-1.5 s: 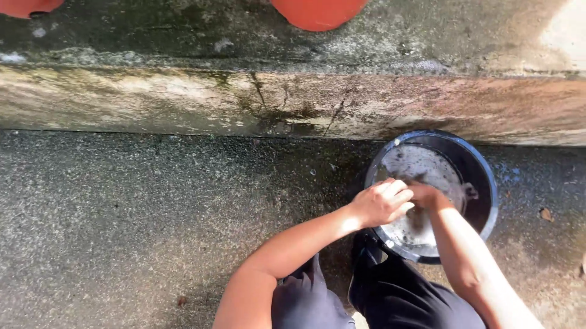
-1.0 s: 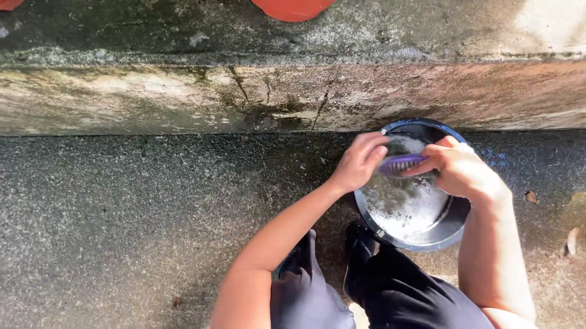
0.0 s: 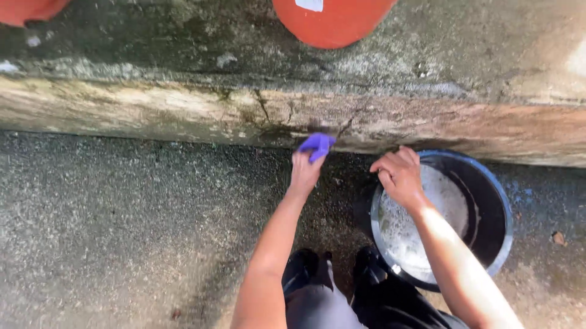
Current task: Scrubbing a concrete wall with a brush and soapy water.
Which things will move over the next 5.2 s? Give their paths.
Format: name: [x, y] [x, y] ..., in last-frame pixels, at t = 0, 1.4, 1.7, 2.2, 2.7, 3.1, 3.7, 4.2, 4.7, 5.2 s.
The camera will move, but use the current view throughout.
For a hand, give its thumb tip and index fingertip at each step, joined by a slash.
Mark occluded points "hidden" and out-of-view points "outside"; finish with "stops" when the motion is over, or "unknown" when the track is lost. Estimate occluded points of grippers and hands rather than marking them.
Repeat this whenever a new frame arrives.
purple scrub brush: [317, 146] [310, 96] [269, 108] [176, 89] [170, 103] [436, 206] [433, 195] [197, 76] [170, 116] [230, 135]
left hand: [314, 163]/[328, 152] [327, 120]/[319, 113] [262, 104]/[239, 94] [225, 89]/[198, 81] [215, 102]/[198, 89] [439, 242]/[448, 213] [426, 211]/[424, 187] [249, 88]/[210, 77] [188, 104]/[156, 116] [225, 120]/[204, 134]
right hand: [380, 173]/[376, 173] [383, 169]/[382, 173] [387, 167]/[384, 173] [388, 165]/[387, 173] [393, 167]/[389, 162] [435, 214]/[420, 190] [437, 196]/[436, 180] [377, 174]/[378, 155] [369, 154]/[374, 153] [363, 156]/[372, 158]

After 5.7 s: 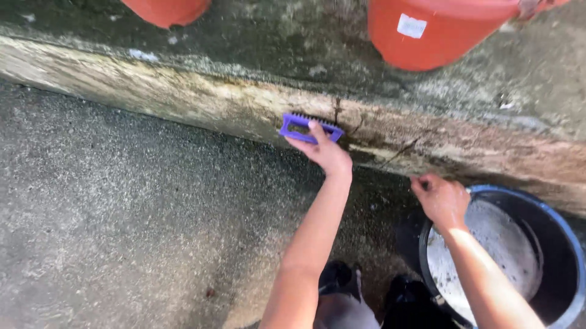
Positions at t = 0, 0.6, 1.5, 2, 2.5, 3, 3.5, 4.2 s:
purple scrub brush: [310, 130] [307, 149] [305, 143] [475, 248] [497, 238] [402, 149] [364, 161] [312, 165]
left hand: [303, 130]/[280, 140] [308, 137]/[293, 140] [312, 138]/[289, 141] [472, 288]/[489, 248] [481, 260]/[485, 239] [397, 159]/[399, 155] [364, 168]/[366, 163] [337, 175]/[329, 163]
right hand: [412, 183]/[420, 186] [416, 181]/[425, 186] [421, 181]/[429, 185] [471, 253]/[465, 244] [499, 243]/[495, 240] [422, 176]/[423, 175] [409, 184]/[425, 194] [410, 185]/[422, 191]

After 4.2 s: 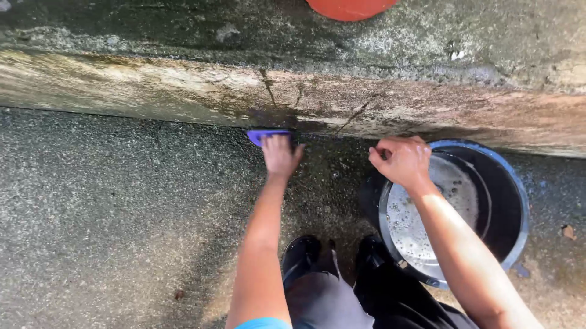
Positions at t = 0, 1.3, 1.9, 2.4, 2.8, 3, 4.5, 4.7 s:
purple scrub brush: [268, 137] [284, 137] [258, 139] [293, 130] [263, 129] [316, 125] [289, 140] [291, 138]
left hand: [297, 143]/[286, 132] [312, 149]/[307, 143] [297, 143]/[289, 136] [324, 142]/[321, 137] [298, 137]/[288, 131] [332, 144]/[324, 138] [319, 142]/[308, 138] [326, 146]/[315, 140]

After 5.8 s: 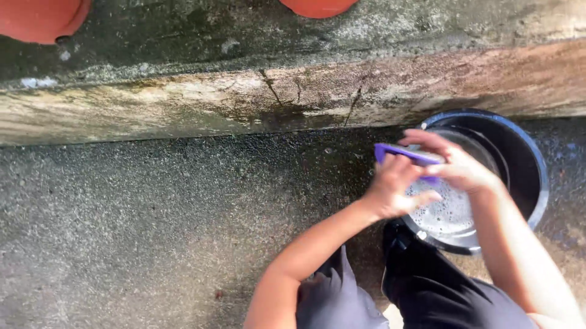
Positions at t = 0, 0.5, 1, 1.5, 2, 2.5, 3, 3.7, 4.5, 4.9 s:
purple scrub brush: [407, 161] [426, 161] [447, 162] [307, 122] [312, 142] [336, 136] [372, 156] [446, 184] [328, 132] [319, 136]
left hand: [424, 192]/[412, 175] [426, 203]/[426, 193] [407, 180]/[407, 171] [312, 130]/[309, 125] [324, 139]/[329, 133] [332, 143]/[333, 139] [362, 157]/[363, 155] [430, 180]/[435, 176] [335, 140]/[333, 136] [328, 143]/[327, 137]
right hand: [423, 164]/[414, 131] [433, 180]/[430, 169] [453, 162]/[458, 140] [360, 147]/[367, 137] [365, 151]/[367, 147] [366, 150]/[368, 142] [417, 150]/[425, 142] [454, 160]/[445, 152] [394, 129]/[392, 119] [398, 133]/[392, 118]

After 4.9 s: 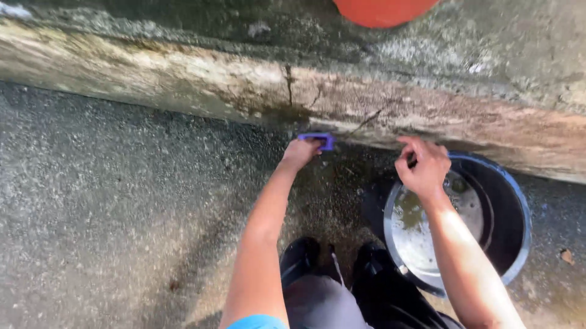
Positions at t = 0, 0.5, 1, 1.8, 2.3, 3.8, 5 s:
purple scrub brush: [316, 142] [335, 143] [330, 138] [344, 151] [304, 140] [459, 190] [295, 136]
left hand: [324, 151]/[323, 145] [327, 155]/[325, 149] [327, 153]/[324, 146] [335, 153]/[335, 151] [299, 142]/[299, 140] [443, 211]/[448, 193] [310, 145]/[308, 141]
right hand: [402, 159]/[400, 143] [402, 163]/[408, 143] [405, 161]/[414, 139] [405, 158]/[417, 138] [402, 154]/[412, 136] [499, 159]/[500, 153] [401, 150]/[408, 143]

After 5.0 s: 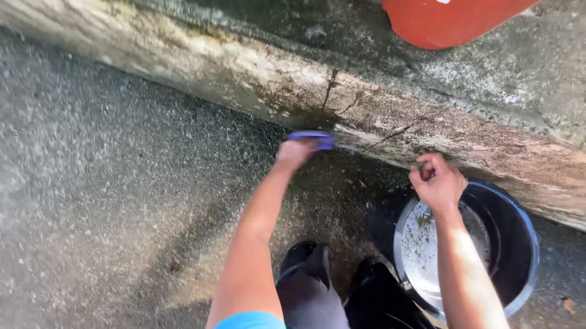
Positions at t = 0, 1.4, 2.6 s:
purple scrub brush: [311, 141] [330, 129] hidden
left hand: [325, 151]/[323, 148] [334, 141]/[327, 134] [440, 244]/[442, 235]
right hand: [415, 166]/[422, 160] [421, 172]/[429, 166] [422, 227]/[420, 218]

